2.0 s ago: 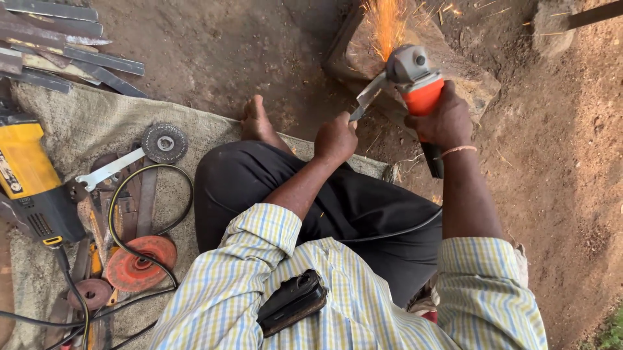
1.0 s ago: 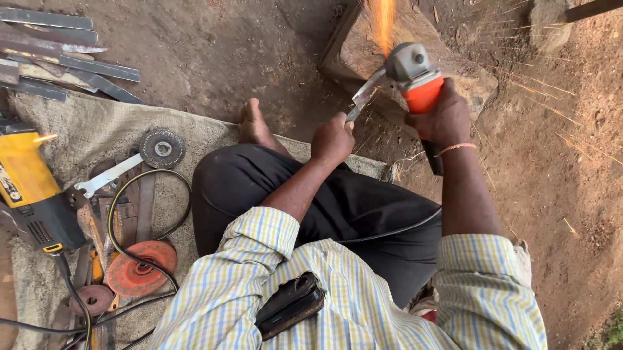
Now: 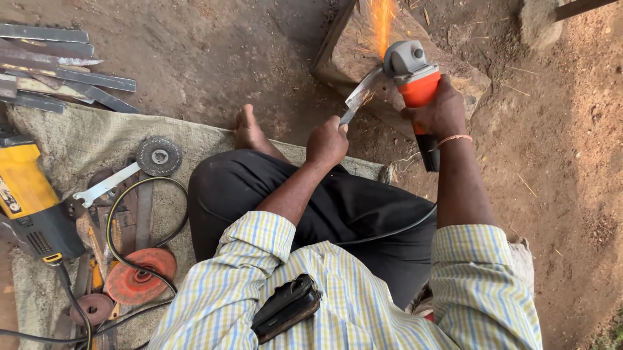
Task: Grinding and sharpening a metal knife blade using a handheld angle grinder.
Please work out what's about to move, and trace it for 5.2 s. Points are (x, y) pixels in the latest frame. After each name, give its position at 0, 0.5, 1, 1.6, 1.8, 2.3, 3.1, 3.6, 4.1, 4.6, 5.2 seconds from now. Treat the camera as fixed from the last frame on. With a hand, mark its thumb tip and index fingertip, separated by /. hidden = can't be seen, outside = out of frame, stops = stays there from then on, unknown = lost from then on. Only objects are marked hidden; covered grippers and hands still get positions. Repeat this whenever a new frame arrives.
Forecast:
orange angle grinder: (419, 90) (420, 85) (418, 90) (423, 85) (405, 101) (413, 97) (459, 114) (453, 118) (444, 90) (432, 84) (430, 83)
steel knife blade: (360, 93) (359, 92) (358, 95) (358, 94) (356, 96) (358, 96) (372, 94) (369, 83) (351, 67) stops
left hand: (346, 125)/(341, 126) (346, 126)/(340, 128) (345, 126)/(339, 129) (345, 128)/(338, 129) (346, 128)/(340, 129) (345, 129)/(340, 132) (345, 117)/(336, 108) (342, 107)/(337, 115) (314, 67)/(306, 74) (316, 58)/(307, 68) (316, 58)/(308, 67)
right hand: (402, 114)/(431, 86) (403, 109)/(430, 78) (402, 113)/(428, 83) (406, 109)/(429, 81) (393, 124)/(417, 91) (397, 121)/(424, 88) (438, 132)/(463, 103) (434, 138)/(461, 109) (430, 112)/(452, 78) (420, 105)/(442, 71) (417, 106)/(442, 73)

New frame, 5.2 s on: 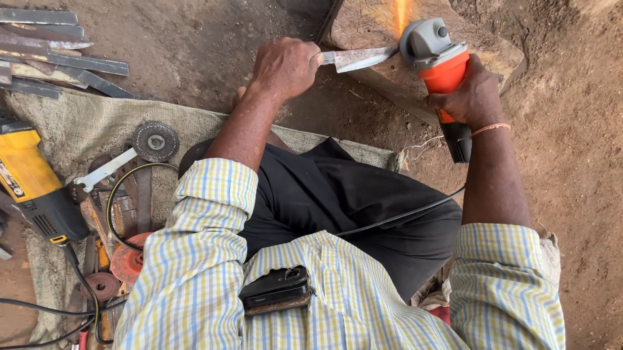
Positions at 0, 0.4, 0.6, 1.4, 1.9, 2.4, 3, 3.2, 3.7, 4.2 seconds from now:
orange angle grinder: (444, 76) (444, 74) (439, 80) (437, 84) (447, 72) (437, 83) (431, 83) (422, 87) (416, 89) (413, 89)
right hand: (430, 101)/(457, 64) (428, 100)/(456, 63) (425, 106)/(454, 66) (423, 108)/(451, 71) (428, 101)/(456, 61) (420, 107)/(452, 69) (417, 109)/(447, 75) (411, 113)/(443, 78) (404, 114)/(434, 78) (401, 118)/(431, 81)

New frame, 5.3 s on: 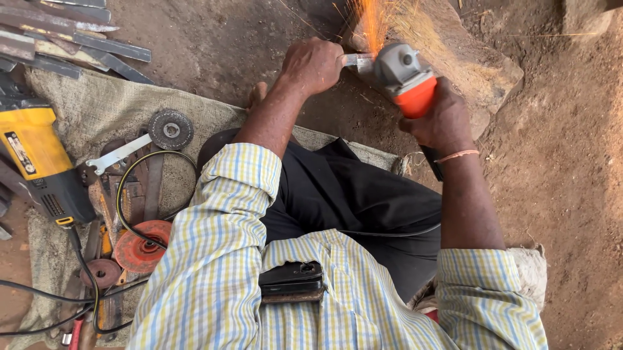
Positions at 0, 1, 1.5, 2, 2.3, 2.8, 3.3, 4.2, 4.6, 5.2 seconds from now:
orange angle grinder: (415, 98) (402, 99) (405, 101) (417, 102) (435, 96) (432, 96) (438, 96) (481, 95) (464, 95) (459, 94)
steel knife blade: (363, 63) (354, 58) (355, 59) (367, 63) (375, 65) (375, 66) (374, 67) (389, 80) (392, 83) (393, 87)
left hand: (342, 58)/(336, 64) (344, 57)/(333, 66) (343, 58)/(334, 67) (343, 59)/(335, 68) (344, 61)/(337, 68) (345, 62)/(338, 65) (342, 63)/(338, 66) (364, 107)/(364, 121) (368, 115)/(368, 128) (371, 115)/(370, 129)
right hand: (402, 125)/(431, 90) (394, 125)/(424, 89) (392, 128)/(422, 92) (399, 126)/(433, 90) (417, 118)/(447, 84) (417, 120)/(447, 83) (425, 117)/(451, 83) (457, 114)/(491, 85) (447, 114)/(474, 90) (443, 114)/(469, 88)

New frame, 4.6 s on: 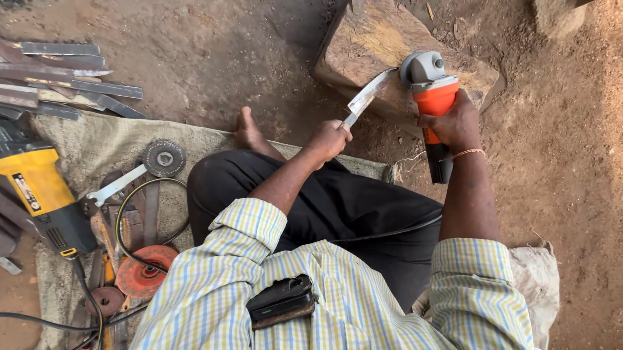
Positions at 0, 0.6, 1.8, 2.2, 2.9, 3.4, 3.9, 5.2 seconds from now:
orange angle grinder: (434, 102) (429, 101) (432, 95) (431, 93) (429, 92) (435, 88) (433, 92) (426, 94)
left hand: (347, 128)/(348, 140) (349, 128)/(350, 141) (360, 129)/(359, 139) (362, 128)/(360, 135) (363, 129)/(361, 134) (363, 128)/(361, 133) (364, 127)/(362, 132) (362, 123)/(359, 127)
right hand: (420, 121)/(443, 96) (417, 121)/(439, 96) (415, 117)/(445, 91) (415, 117)/(445, 88) (413, 115)/(444, 86) (416, 112)/(448, 83) (415, 116)/(448, 86) (410, 119)/(442, 91)

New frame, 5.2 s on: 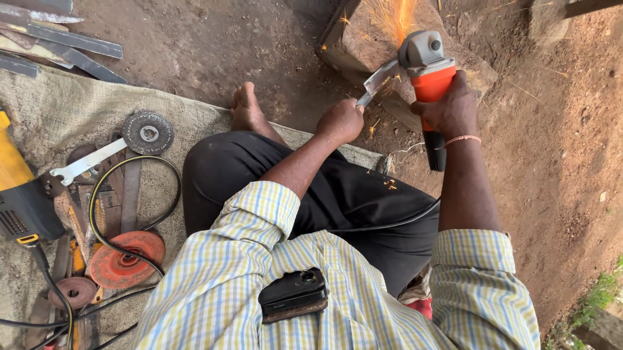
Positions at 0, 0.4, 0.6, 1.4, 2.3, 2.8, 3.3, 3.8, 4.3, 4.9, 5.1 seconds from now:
orange angle grinder: (432, 85) (431, 86) (422, 89) (420, 90) (399, 101) (404, 99) (431, 80) (434, 78) (433, 84) (448, 80) (419, 96)
steel knife blade: (379, 79) (378, 79) (377, 79) (375, 79) (362, 92) (365, 86) (372, 78) (373, 80) (372, 82) (369, 83) (362, 86)
left hand: (362, 107)/(357, 111) (362, 108)/(356, 109) (362, 106)/(356, 108) (360, 104)/(354, 106) (359, 102)/(353, 105) (358, 103)/(352, 107) (356, 106)/(350, 109) (357, 110)/(351, 112) (356, 113)/(350, 115) (350, 119)/(343, 123) (348, 118)/(341, 123)
right hand: (413, 108)/(447, 83) (411, 110)/(450, 83) (408, 111)/(441, 86) (404, 113)/(436, 87) (389, 123)/(415, 93) (390, 122)/(417, 91) (410, 104)/(442, 75) (413, 104)/(444, 74) (410, 106)/(442, 79) (424, 102)/(453, 79) (403, 118)/(433, 87)

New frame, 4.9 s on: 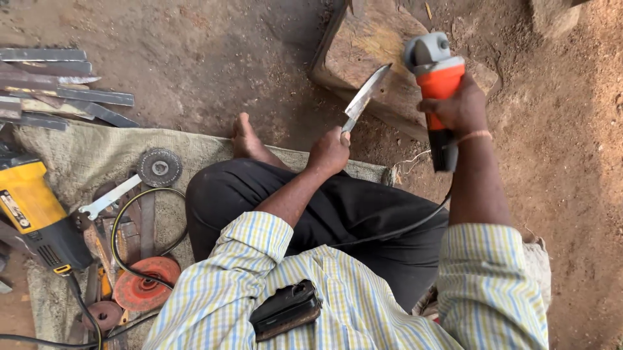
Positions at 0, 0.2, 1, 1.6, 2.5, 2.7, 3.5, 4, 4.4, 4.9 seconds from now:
orange angle grinder: (440, 86) (412, 105) (410, 104) (484, 199) (487, 184) (489, 184) (475, 172) (450, 173) (444, 182) (447, 173)
steel knife blade: (362, 98) (356, 102) (356, 103) (360, 95) (467, 185) (472, 197) (382, 104) (397, 102) (382, 100) (363, 108)
left hand: (348, 134)/(343, 139) (346, 134)/(341, 138) (345, 135)/(339, 139) (338, 124)/(330, 124) (399, 217)/(392, 206) (399, 230)/(394, 220) (352, 134)/(347, 134) (357, 129)/(352, 127) (348, 126)/(346, 133) (340, 120)/(345, 137)
right hand: (418, 110)/(446, 83) (399, 128)/(425, 94) (398, 128)/(426, 96) (489, 197)/(476, 181) (498, 181)/(485, 166) (497, 184)/(485, 167) (481, 176)/(463, 156) (456, 182)/(439, 149) (448, 188)/(435, 163) (447, 176)/(435, 159)

